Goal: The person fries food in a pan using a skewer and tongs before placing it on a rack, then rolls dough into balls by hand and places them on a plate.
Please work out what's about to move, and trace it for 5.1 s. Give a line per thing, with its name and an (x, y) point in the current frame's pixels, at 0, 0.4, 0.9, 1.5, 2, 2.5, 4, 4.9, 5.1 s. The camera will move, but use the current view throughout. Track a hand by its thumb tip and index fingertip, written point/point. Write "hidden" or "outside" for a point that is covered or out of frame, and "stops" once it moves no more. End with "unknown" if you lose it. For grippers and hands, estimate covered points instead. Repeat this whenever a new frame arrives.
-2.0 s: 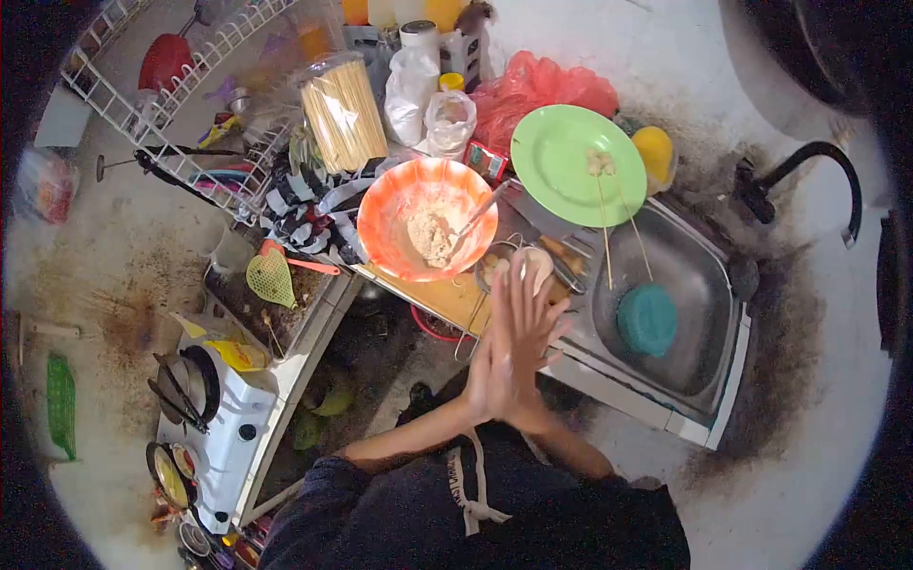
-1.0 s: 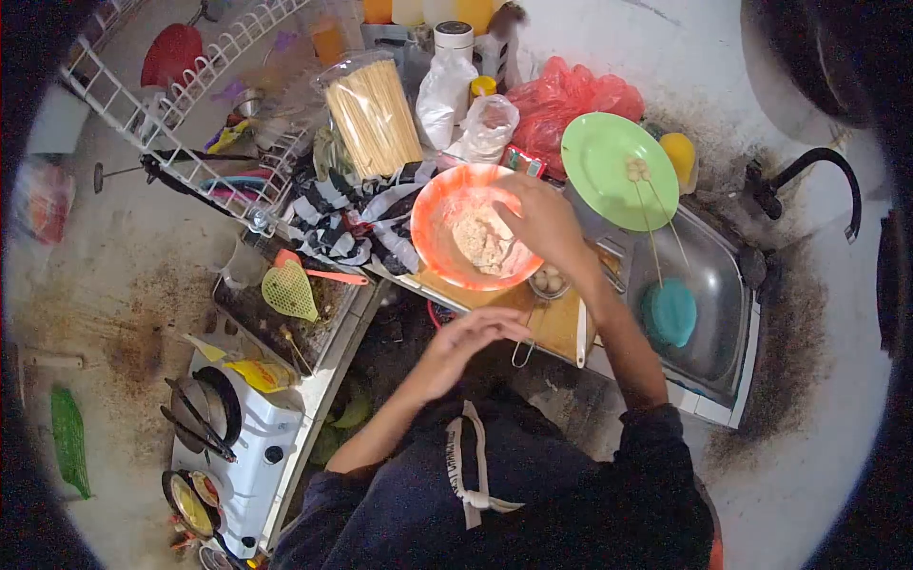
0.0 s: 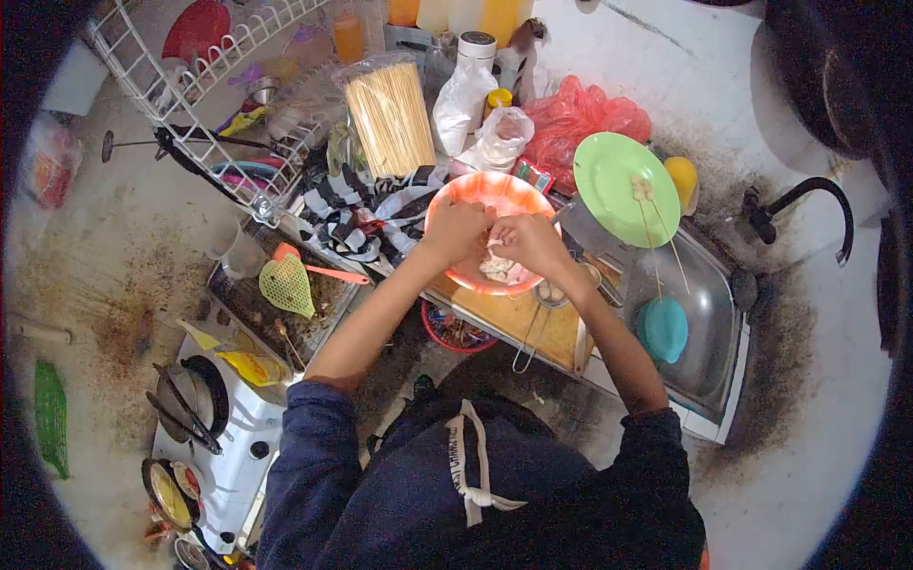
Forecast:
small dough ball: hidden (505, 232) (482, 240) hidden hidden hidden hidden (503, 301) hidden
left hand: (483, 250)/(484, 229) (479, 254)/(482, 232) (472, 192)/(513, 177) (473, 221)/(513, 200) (499, 246)/(526, 221) (454, 213)/(507, 171) (450, 226)/(505, 187) (432, 234)/(500, 177) (475, 257)/(524, 209)
right hand: (498, 247)/(497, 236) (510, 241)/(509, 232) (497, 253)/(500, 234) (452, 289)/(460, 213) (480, 240)/(521, 194) (520, 324)/(531, 220) (487, 321)/(517, 241) (486, 296)/(535, 216) (514, 264)/(569, 193)

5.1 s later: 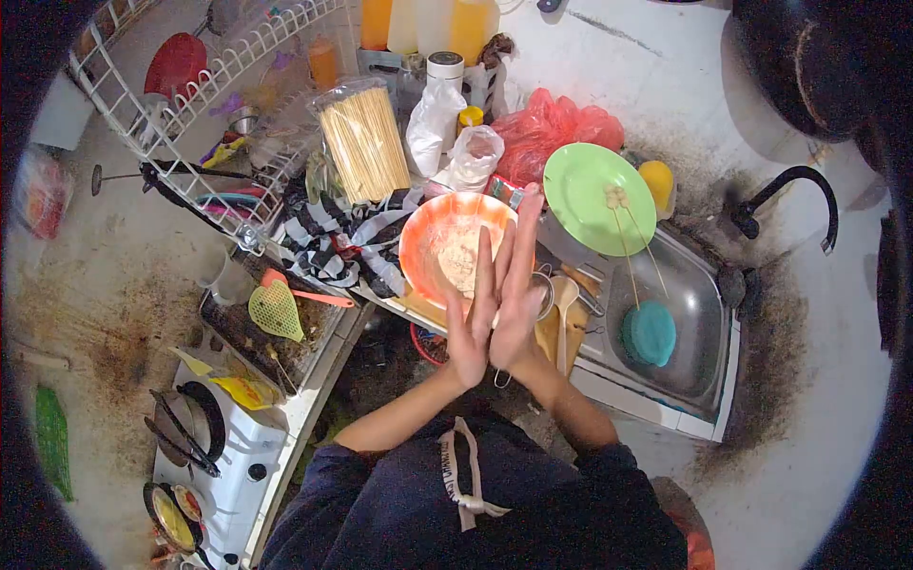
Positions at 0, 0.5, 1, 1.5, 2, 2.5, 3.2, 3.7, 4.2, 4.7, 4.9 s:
left hand: (434, 282)/(485, 231) (439, 276)/(488, 223) (425, 254)/(483, 203) (485, 206)/(533, 168) (584, 147)/(620, 148) (597, 128)/(622, 135) (570, 103)/(594, 112) (452, 272)/(448, 245) (445, 277)/(447, 255) (463, 274)/(465, 250) (470, 271)/(467, 251)
right hand: (471, 287)/(525, 212) (452, 285)/(505, 218) (458, 309)/(496, 239) (516, 247)/(569, 186) (624, 154)/(644, 114) (617, 130)/(626, 100) (639, 138)/(624, 108) (505, 270)/(498, 248) (465, 272)/(460, 262) (476, 262)/(473, 254) (482, 251)/(478, 243)

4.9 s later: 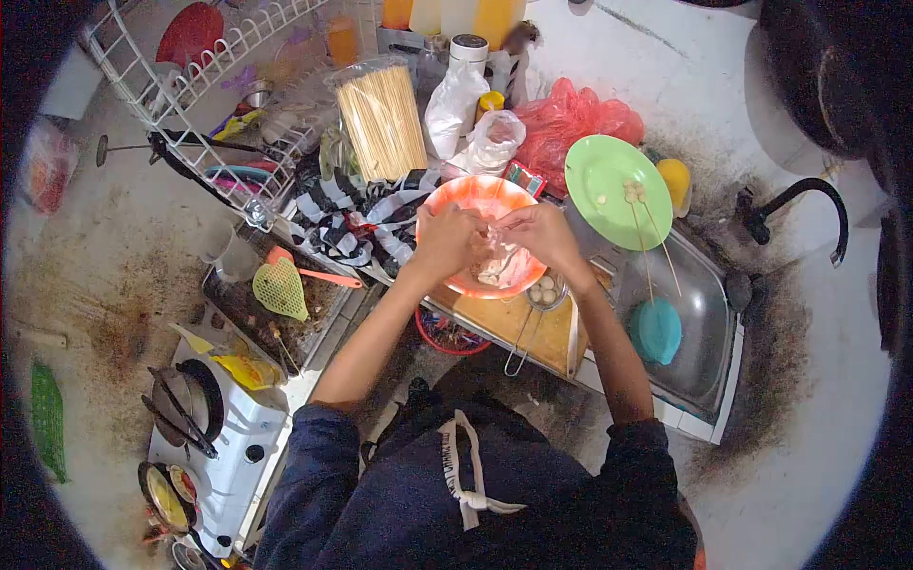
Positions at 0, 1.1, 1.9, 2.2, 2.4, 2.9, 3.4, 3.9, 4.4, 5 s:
left hand: (487, 255)/(485, 235) (458, 231)/(515, 193) (498, 240)/(529, 226) (498, 248)/(528, 236) (472, 253)/(504, 216) (476, 229)/(510, 187) (516, 254)/(531, 228) (509, 258)/(559, 248) (469, 244)/(515, 223) (473, 245)/(536, 227)
right hand: (501, 236)/(497, 228) (484, 251)/(491, 187) (506, 256)/(534, 214) (475, 278)/(493, 211) (479, 285)/(510, 231) (504, 291)/(522, 212) (516, 248)/(543, 191) (469, 310)/(477, 243) (476, 316)/(479, 247) (498, 261)/(529, 215)

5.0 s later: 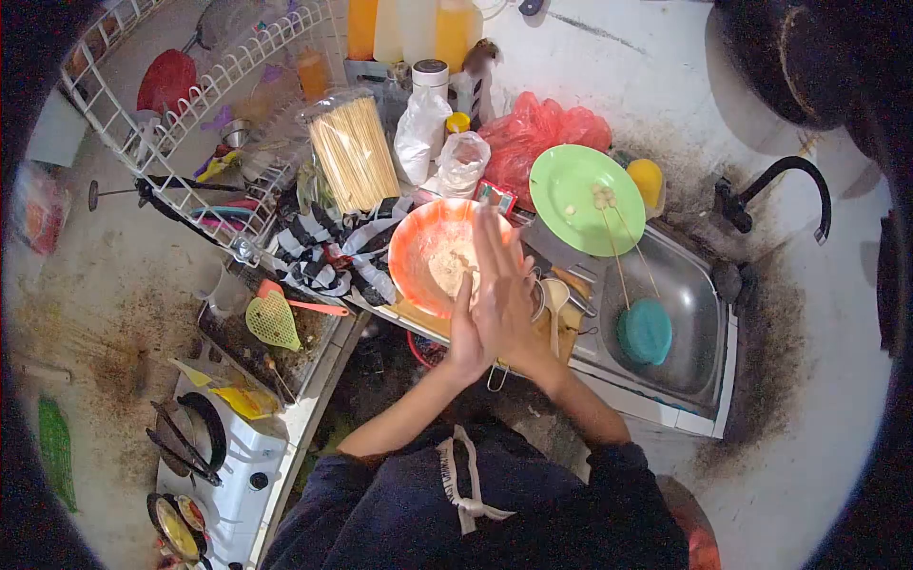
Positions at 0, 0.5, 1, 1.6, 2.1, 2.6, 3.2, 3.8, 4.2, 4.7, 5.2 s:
small dough ball: hidden hidden hidden (523, 289) hidden hidden (589, 194) (581, 190) stops
left hand: (437, 269)/(494, 246) (447, 253)/(489, 230) (428, 248)/(468, 203) (489, 242)/(528, 223) (548, 205)/(570, 182) (570, 114)/(589, 113) (572, 164)/(574, 154) (578, 196)/(578, 186) (559, 177)/(563, 160) (417, 170)/(420, 151) (391, 178)/(403, 165)
right hand: (463, 282)/(491, 234) (464, 293)/(497, 231) (475, 296)/(507, 228) (533, 258)/(563, 186) (584, 221)/(599, 157) (603, 139)/(610, 98) (605, 156)/(597, 155) (624, 172)/(622, 170) (593, 154)/(589, 149) (442, 184)/(452, 173) (449, 134)/(464, 147)

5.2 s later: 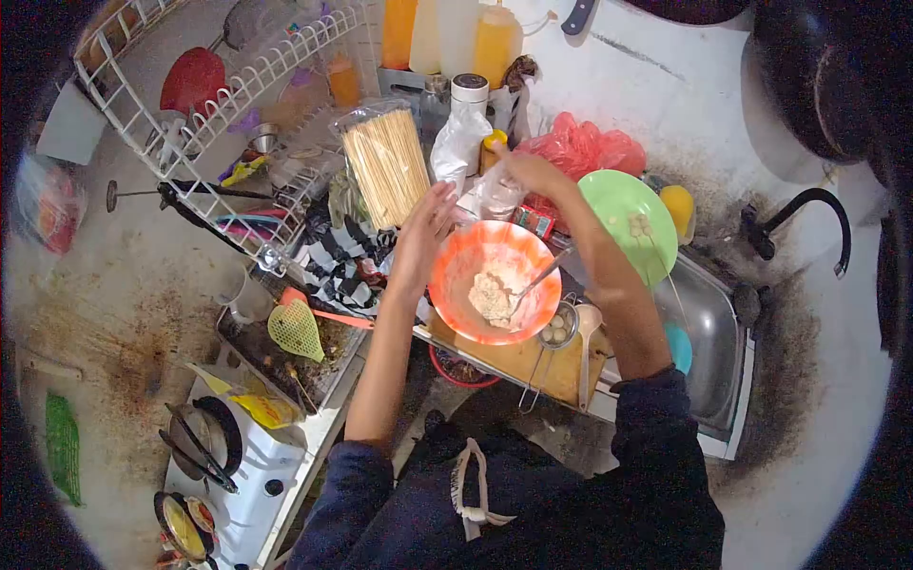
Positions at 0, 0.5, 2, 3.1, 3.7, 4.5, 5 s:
small dough ball: hidden hidden hidden (513, 286) (530, 279) (486, 303) (484, 306)
left hand: (437, 201)/(447, 186) (433, 213)/(481, 191) (481, 304)/(473, 276) (512, 300)/(507, 278) (483, 304)/(489, 293) (453, 244)/(470, 221) (436, 253)/(460, 224)
right hand: (491, 154)/(503, 167) (482, 310)/(478, 267) (504, 306)/(495, 289) (525, 291)/(523, 280) (537, 284)/(528, 273) (505, 320)/(497, 291) (499, 334)/(493, 309)

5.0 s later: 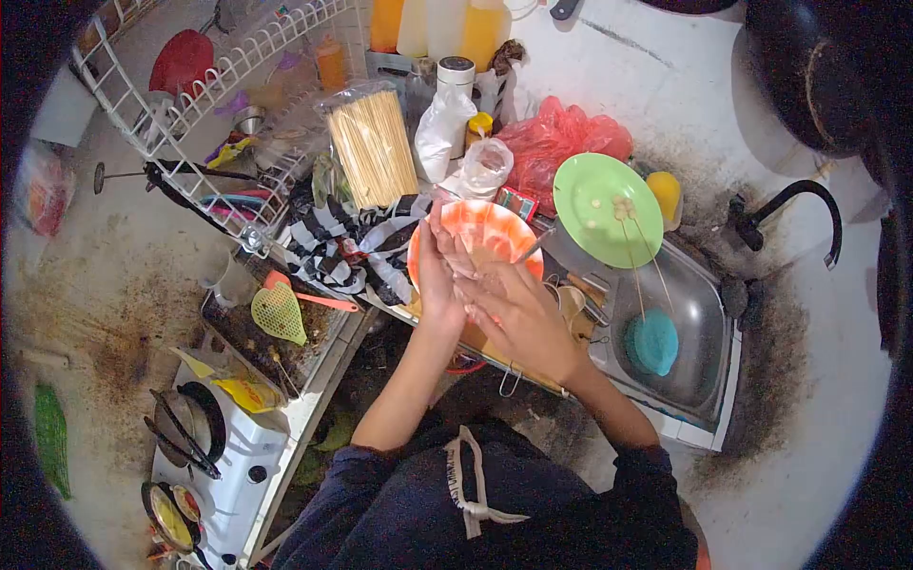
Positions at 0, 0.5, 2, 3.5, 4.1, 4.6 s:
small dough ball: (462, 281) hidden hidden hidden (528, 311) hidden
left hand: (415, 228)/(439, 199) (434, 225)/(469, 195) (442, 254)/(506, 227) (477, 254)/(520, 225) (469, 263)/(525, 218) (463, 248)/(535, 233)
right hand: (477, 309)/(470, 284) (445, 297)/(462, 225) (456, 337)/(477, 254) (507, 326)/(527, 252) (516, 310)/(548, 231) (463, 360)/(486, 278)

